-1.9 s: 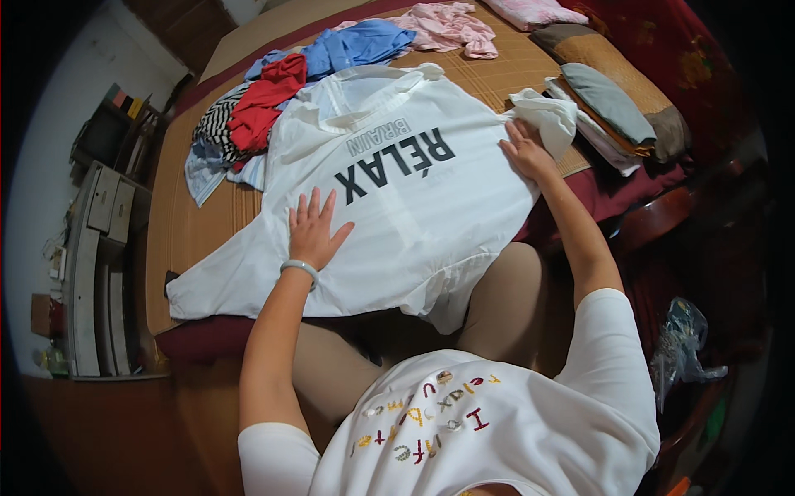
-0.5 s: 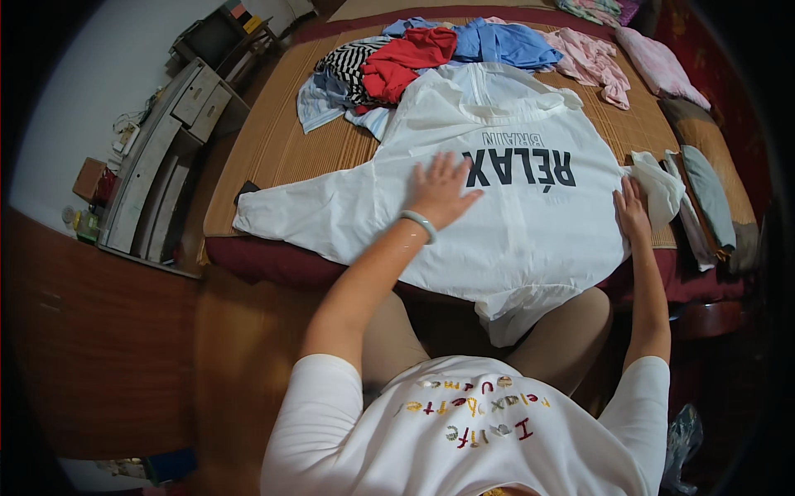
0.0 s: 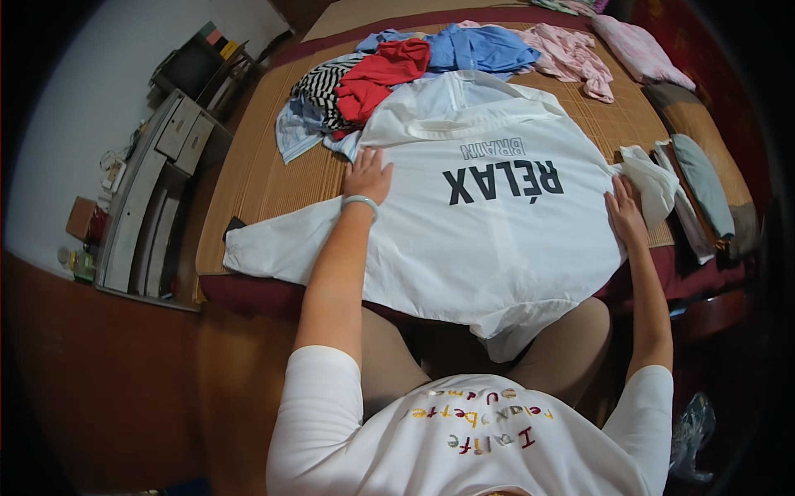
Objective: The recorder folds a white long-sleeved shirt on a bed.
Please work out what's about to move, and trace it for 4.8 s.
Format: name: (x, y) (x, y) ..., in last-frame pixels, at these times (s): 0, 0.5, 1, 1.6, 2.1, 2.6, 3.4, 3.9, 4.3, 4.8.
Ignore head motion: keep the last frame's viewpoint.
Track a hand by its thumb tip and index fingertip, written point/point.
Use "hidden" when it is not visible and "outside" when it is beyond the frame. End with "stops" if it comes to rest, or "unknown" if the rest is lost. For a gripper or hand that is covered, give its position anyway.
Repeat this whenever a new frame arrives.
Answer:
left hand: (393, 165)/(377, 147) (504, 193)/(490, 161) (385, 165)/(370, 147) (460, 249)/(451, 207) (391, 235)/(378, 200) (388, 234)/(377, 200) unknown
right hand: (608, 195)/(616, 178) (607, 195)/(615, 177) (607, 194)/(615, 177) (606, 192)/(613, 176) (606, 189)/(613, 173) (422, 285)/(413, 246) (611, 197)/(626, 194) (455, 234)/(452, 201) (597, 180)/(607, 165) (600, 183)/(612, 167)

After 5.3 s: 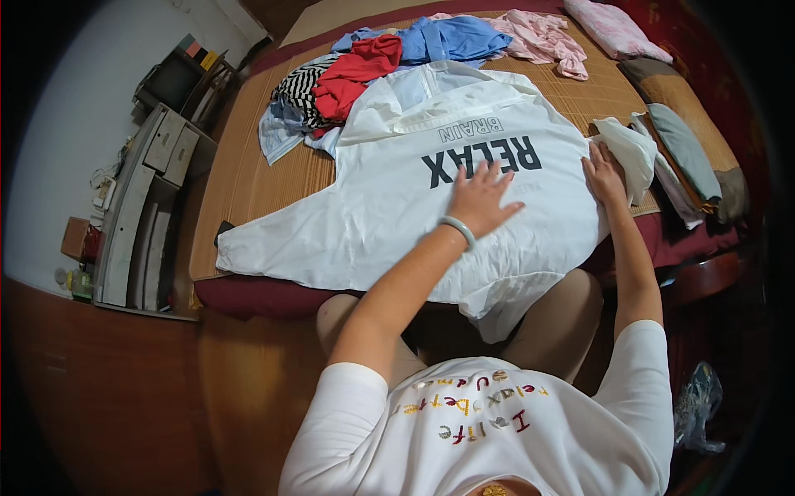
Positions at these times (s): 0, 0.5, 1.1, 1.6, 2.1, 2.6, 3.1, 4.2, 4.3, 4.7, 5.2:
white long-sleeved hooded shirt with RELAX print: (466, 198) (466, 198) (466, 198) (478, 197) (475, 194) (449, 203) (400, 209) (391, 194) (392, 195) (394, 199) (398, 200)
left hand: (519, 205)/(508, 171) (356, 180)/(338, 160) (306, 281)/(309, 286) (344, 275)/(329, 291) (322, 259)/(321, 257) (365, 251)/(359, 244) (384, 257)/(370, 249) (381, 261)/(367, 258) (381, 262)/(366, 257) (377, 266)/(368, 253) (368, 267)/(367, 257)
right hand: (585, 160)/(593, 143) (586, 160)/(594, 143) (590, 155)/(594, 139) (629, 150)/(634, 144) (642, 150)/(641, 159) (422, 46)/(437, 59) (297, 181)/(300, 171) (374, 242)/(375, 238) (373, 250)/(373, 246) (379, 262)/(377, 255) (383, 257)/(383, 251)

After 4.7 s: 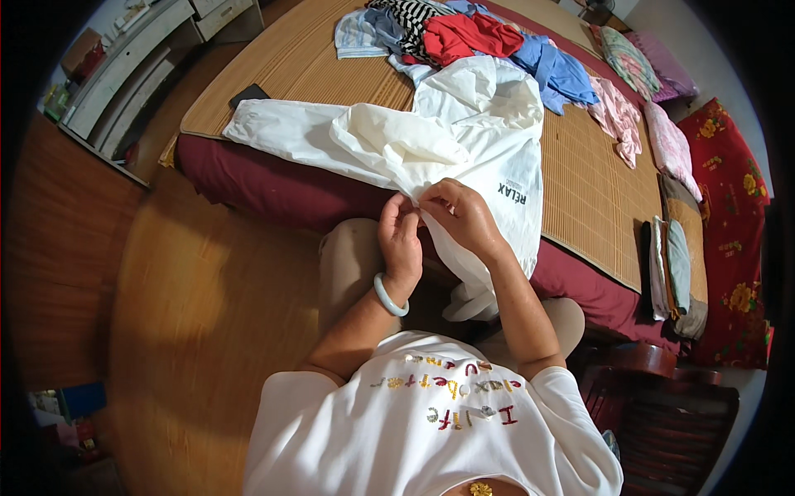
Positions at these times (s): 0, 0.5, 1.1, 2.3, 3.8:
white long-sleeved hooded shirt with RELAX print: (453, 159) (456, 162) (456, 161) (425, 159) (474, 164)
left hand: (415, 210)/(411, 192) (410, 206)/(411, 196) (416, 201)/(418, 207) (456, 226)/(453, 225) (464, 229)/(461, 228)
right hand: (427, 207)/(427, 200) (427, 204)/(429, 199) (448, 184)/(446, 179) outside outside

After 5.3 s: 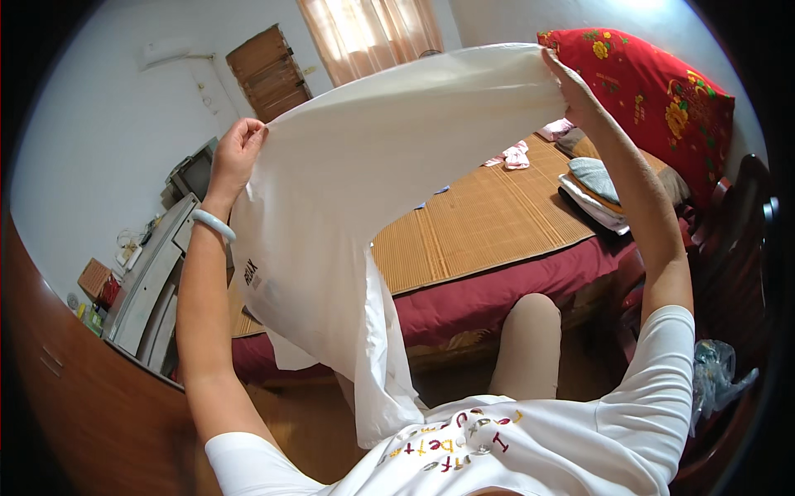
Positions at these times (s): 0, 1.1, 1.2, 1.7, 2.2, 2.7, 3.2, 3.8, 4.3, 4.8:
white long-sleeved hooded shirt with RELAX print: (329, 198) (369, 234) (362, 241) (373, 286) (369, 332) (370, 328) (405, 319) (380, 345) (392, 342) (392, 354)
left hand: (264, 129)/(264, 131) (309, 150)/(306, 154) (300, 165)/(298, 168) (313, 126)/(316, 118) (272, 123)/(271, 123) (187, 173)/(187, 174) (139, 231)/(143, 230) (149, 270)/(152, 266) (144, 314)/(135, 301) (146, 312)/(139, 297)
right hand: (542, 51)/(527, 61) (553, 46)/(549, 53) (534, 33)/(535, 43) (300, 52)/(312, 44) (385, 116)/(391, 103) (456, 345)/(454, 345) (503, 262)/(497, 261) (462, 333)/(457, 325) (478, 347)/(467, 340) (465, 364)/(453, 357)

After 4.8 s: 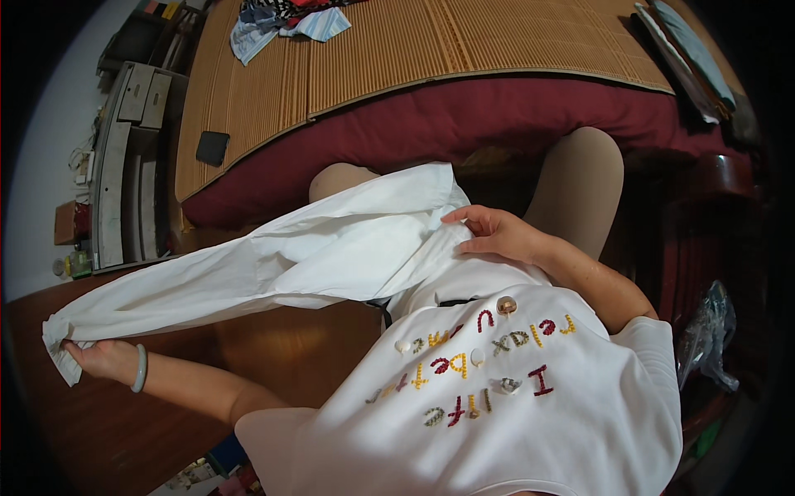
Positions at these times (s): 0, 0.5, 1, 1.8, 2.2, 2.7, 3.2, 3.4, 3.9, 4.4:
white long-sleeved hooded shirt with RELAX print: (329, 254) (328, 249) (332, 253) (341, 245) (327, 249) (348, 225) (401, 105) (452, 83) (458, 81) (475, 95)
left hand: (64, 338)/(55, 322) (58, 332)/(51, 315) (72, 342)/(65, 329) (68, 338)/(61, 330) (59, 336)/(52, 329) (42, 305)/(39, 294) unknown
right hand: (460, 247)/(445, 226) (434, 207)/(435, 208) (421, 158)/(407, 140) (446, 128)/(446, 136) (425, 185)/(418, 179) (475, 78)/(475, 85) unknown

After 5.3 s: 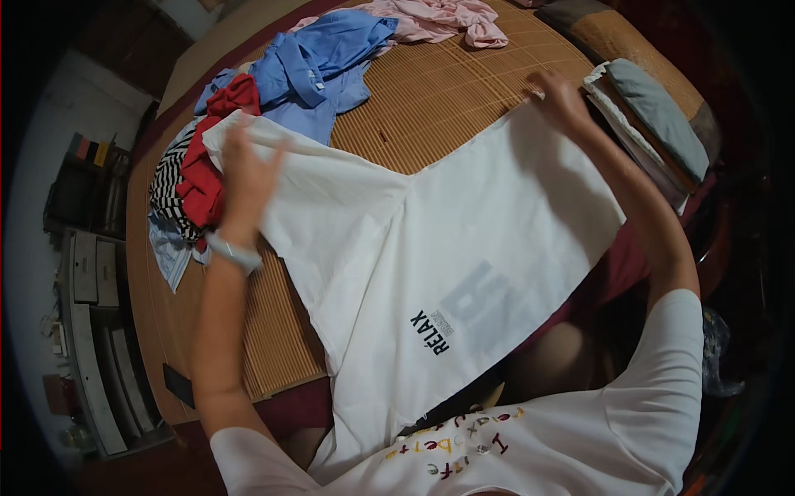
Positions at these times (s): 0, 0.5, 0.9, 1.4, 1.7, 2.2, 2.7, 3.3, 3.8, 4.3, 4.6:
white long-sleeved hooded shirt with RELAX print: (441, 267) (443, 243) (452, 234) (437, 244) (411, 252) (398, 283) (396, 262) (392, 258) (409, 246) stops
left hand: (283, 140)/(247, 109) (417, 247)/(396, 192) (414, 246)/(393, 192) (414, 242)/(394, 188) (376, 269)/(358, 215) (343, 467)/(323, 463) outside/(335, 491) (221, 289)/(222, 283) (232, 134)/(222, 149) (212, 75)/(210, 74) (195, 78)/(201, 79)
right hand: (524, 90)/(526, 75) (506, 192)/(514, 184) (516, 116)/(527, 94) (482, 116)/(492, 92) (489, 120)/(491, 95) (487, 105)/(493, 80) (488, 106)/(495, 83) (490, 112)/(497, 89) (498, 118)/(503, 94) stops

